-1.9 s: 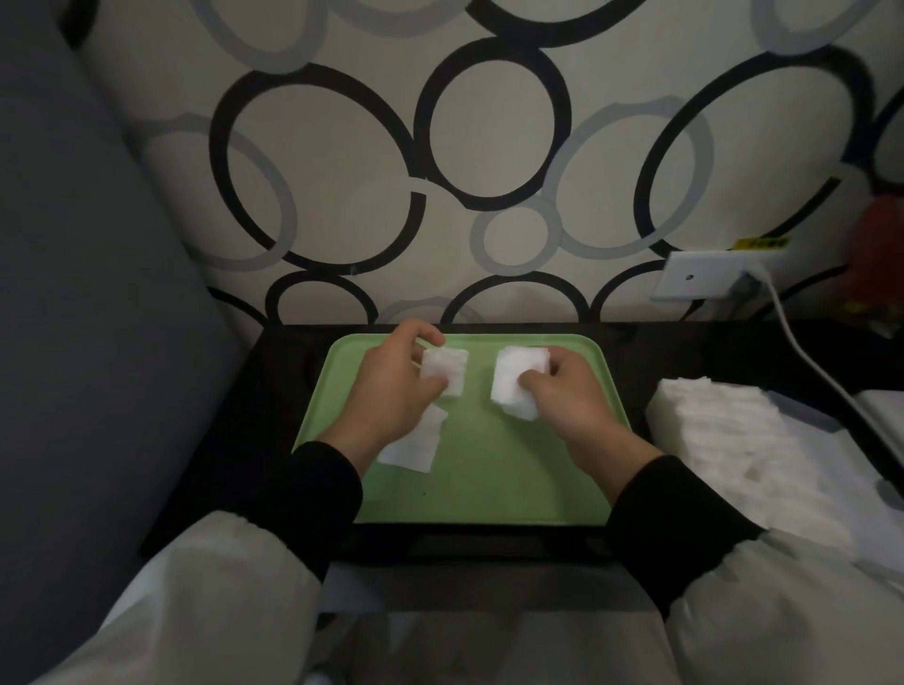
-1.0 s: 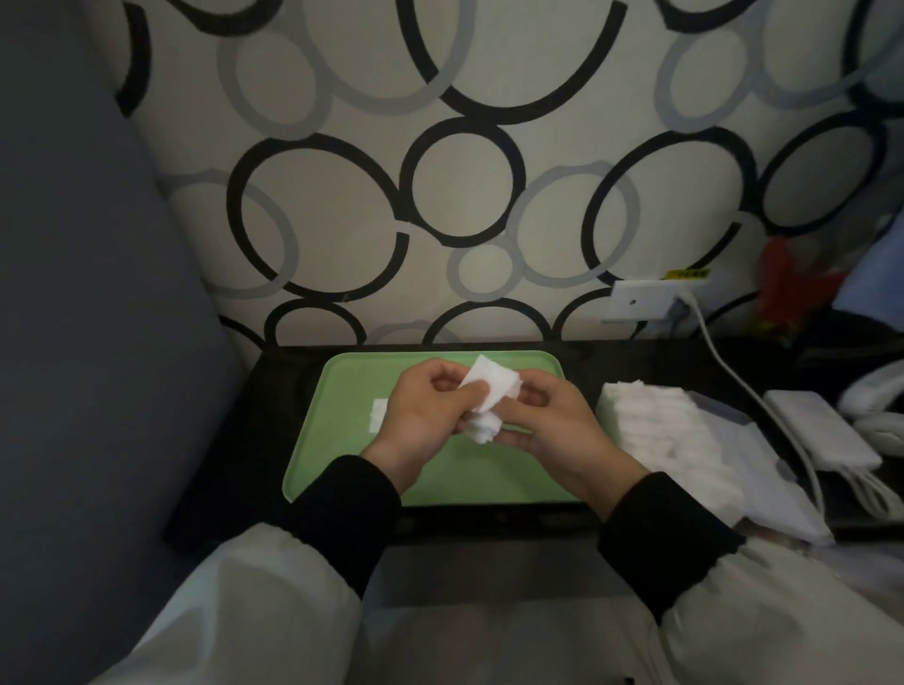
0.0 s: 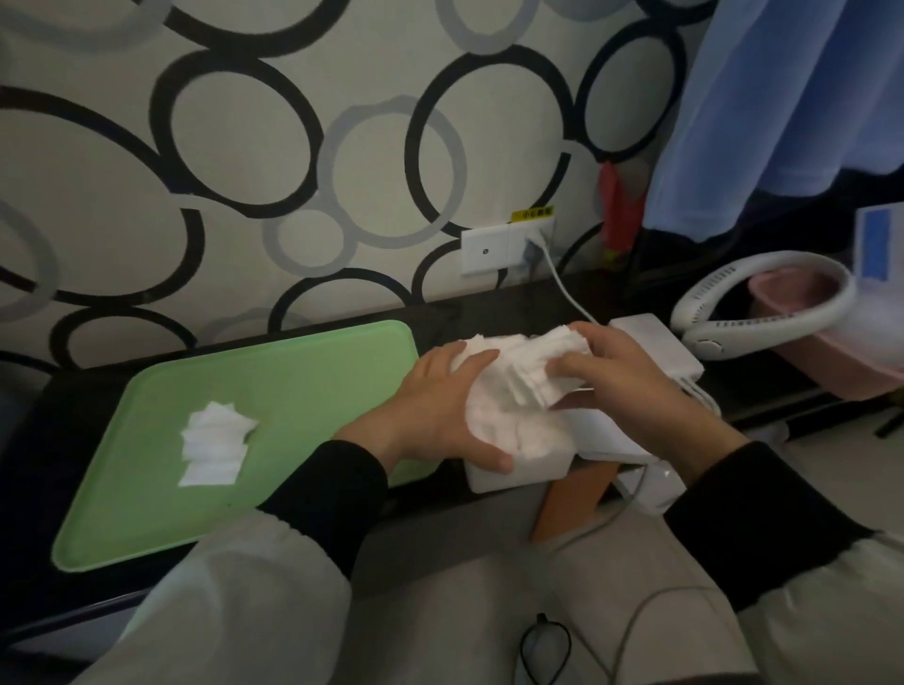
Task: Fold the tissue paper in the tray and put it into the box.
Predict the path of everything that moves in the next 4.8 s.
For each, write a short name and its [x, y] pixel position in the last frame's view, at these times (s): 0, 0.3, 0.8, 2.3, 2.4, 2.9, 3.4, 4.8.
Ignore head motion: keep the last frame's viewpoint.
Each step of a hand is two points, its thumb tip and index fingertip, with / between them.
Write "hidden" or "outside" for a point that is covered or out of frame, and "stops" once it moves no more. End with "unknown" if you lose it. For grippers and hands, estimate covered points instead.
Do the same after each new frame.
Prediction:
stack of white tissue squares: [544, 366] [538, 365] [509, 425] hidden hidden hidden hidden hidden
small pile of white tissue squares: [216, 435] [216, 435] [216, 435] [216, 435] [216, 435] [216, 435] [216, 435] [224, 392]
left hand: [509, 464]/[494, 347] [498, 458]/[500, 338] [500, 435]/[511, 346] [505, 450]/[499, 348] [505, 451]/[499, 345] [388, 414]/[373, 353] [146, 457]/[167, 430] [179, 385]/[186, 380]
right hand: [546, 367]/[533, 351] [544, 366]/[531, 350] [514, 413]/[499, 402] [498, 461]/[505, 444] [491, 463]/[509, 437] [415, 390]/[436, 408] [240, 434]/[250, 444] [262, 389]/[266, 390]

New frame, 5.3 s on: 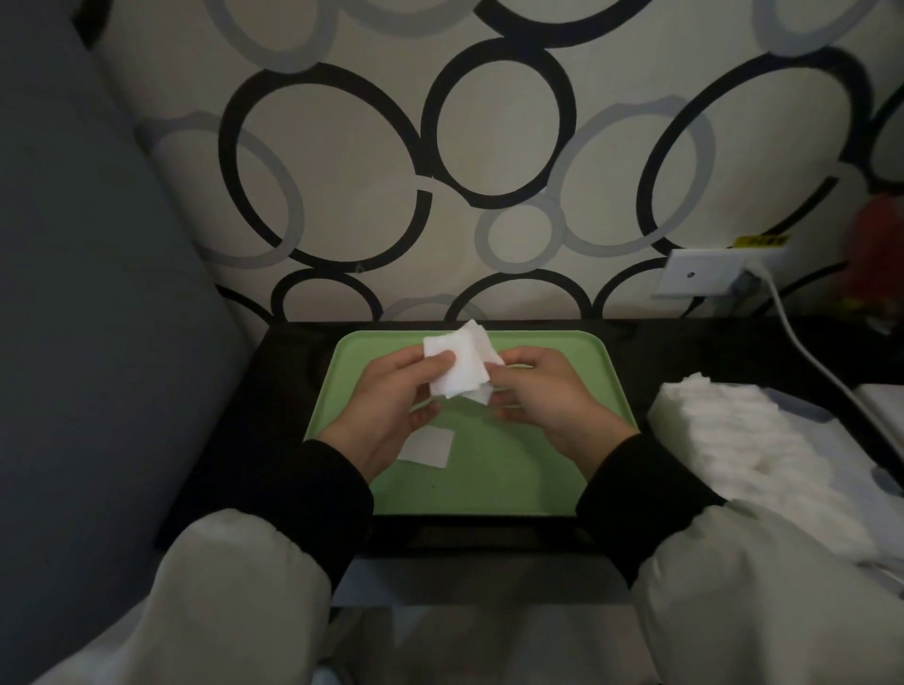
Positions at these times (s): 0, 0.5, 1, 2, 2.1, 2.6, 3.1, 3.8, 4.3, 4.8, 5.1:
small pile of white tissue squares: [460, 362] [462, 345] [467, 361] [464, 363] [465, 364] [377, 383] [350, 395] [505, 403] [702, 436] [876, 450] [852, 447]
single white tissue square: [428, 446] [428, 446] [428, 446] [428, 446] [428, 446] [421, 446] [412, 438] [534, 405] hidden hidden hidden
left hand: [452, 354]/[457, 348] [454, 348]/[460, 341] [457, 362]/[446, 345] [452, 359]/[466, 345] [449, 357]/[468, 346] [373, 375]/[379, 370] [344, 384]/[350, 376] [511, 386]/[510, 376] [709, 452]/[709, 427] [799, 568]/[741, 399] [776, 528]/[742, 402]
right hand: [482, 369]/[484, 366] [471, 365]/[471, 351] [488, 347]/[482, 345] [481, 353]/[476, 356] [478, 356]/[479, 360] [419, 432]/[436, 407] [408, 427]/[424, 425] [529, 404]/[534, 395] [673, 454]/[670, 400] [869, 455]/[866, 443] [848, 458]/[843, 445]

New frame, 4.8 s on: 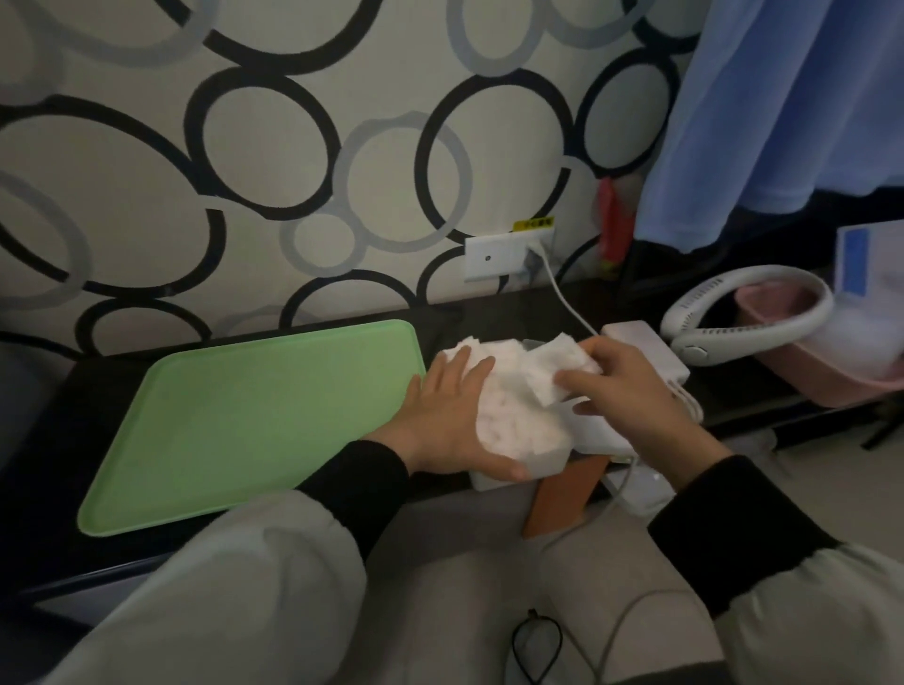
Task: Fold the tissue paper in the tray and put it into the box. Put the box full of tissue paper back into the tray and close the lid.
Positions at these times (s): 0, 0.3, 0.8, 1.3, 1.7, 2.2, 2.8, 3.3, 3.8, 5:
small pile of white tissue squares: [555, 369] [542, 370] [532, 374] [522, 392] [509, 432] hidden hidden hidden hidden hidden
clear plastic tissue box with lid: [513, 419] [513, 419] [513, 419] [513, 419] [513, 419] [513, 419] [513, 419] [511, 412] [406, 388] [262, 415]
left hand: [524, 470]/[489, 351] [511, 445]/[496, 354] [494, 438]/[502, 347] [501, 440]/[499, 361] [499, 432]/[498, 347] [496, 433]/[494, 346] [493, 432]/[495, 344] [508, 384]/[478, 340] [337, 331]/[358, 337] [282, 424]/[275, 379]
right hand: [555, 374]/[557, 365] [545, 379]/[544, 370] [536, 377]/[530, 369] [529, 400]/[521, 389] [514, 436]/[489, 421] [482, 432]/[487, 446] [513, 438]/[489, 430] [560, 422]/[574, 453] [492, 361]/[478, 387] [243, 471]/[262, 382]

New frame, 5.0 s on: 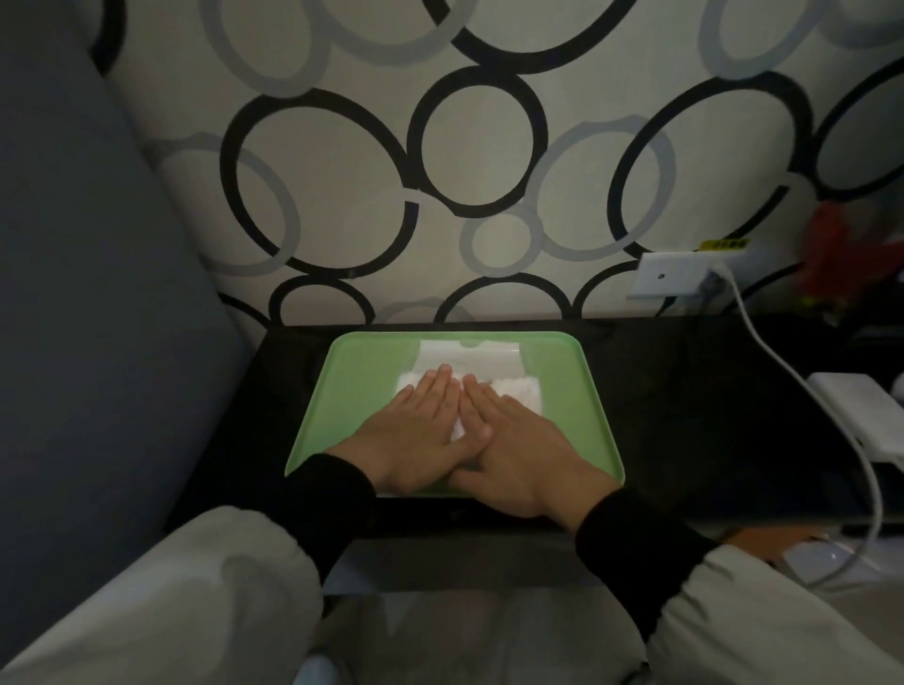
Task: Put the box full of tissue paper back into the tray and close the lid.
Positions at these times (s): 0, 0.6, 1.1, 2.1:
left hand: [486, 429]/[459, 377] [374, 380]/[385, 395] [392, 378]/[407, 363] [430, 434]/[412, 365]
right hand: [440, 466]/[454, 380] [560, 384]/[548, 392] [539, 376]/[522, 359] [507, 439]/[528, 359]

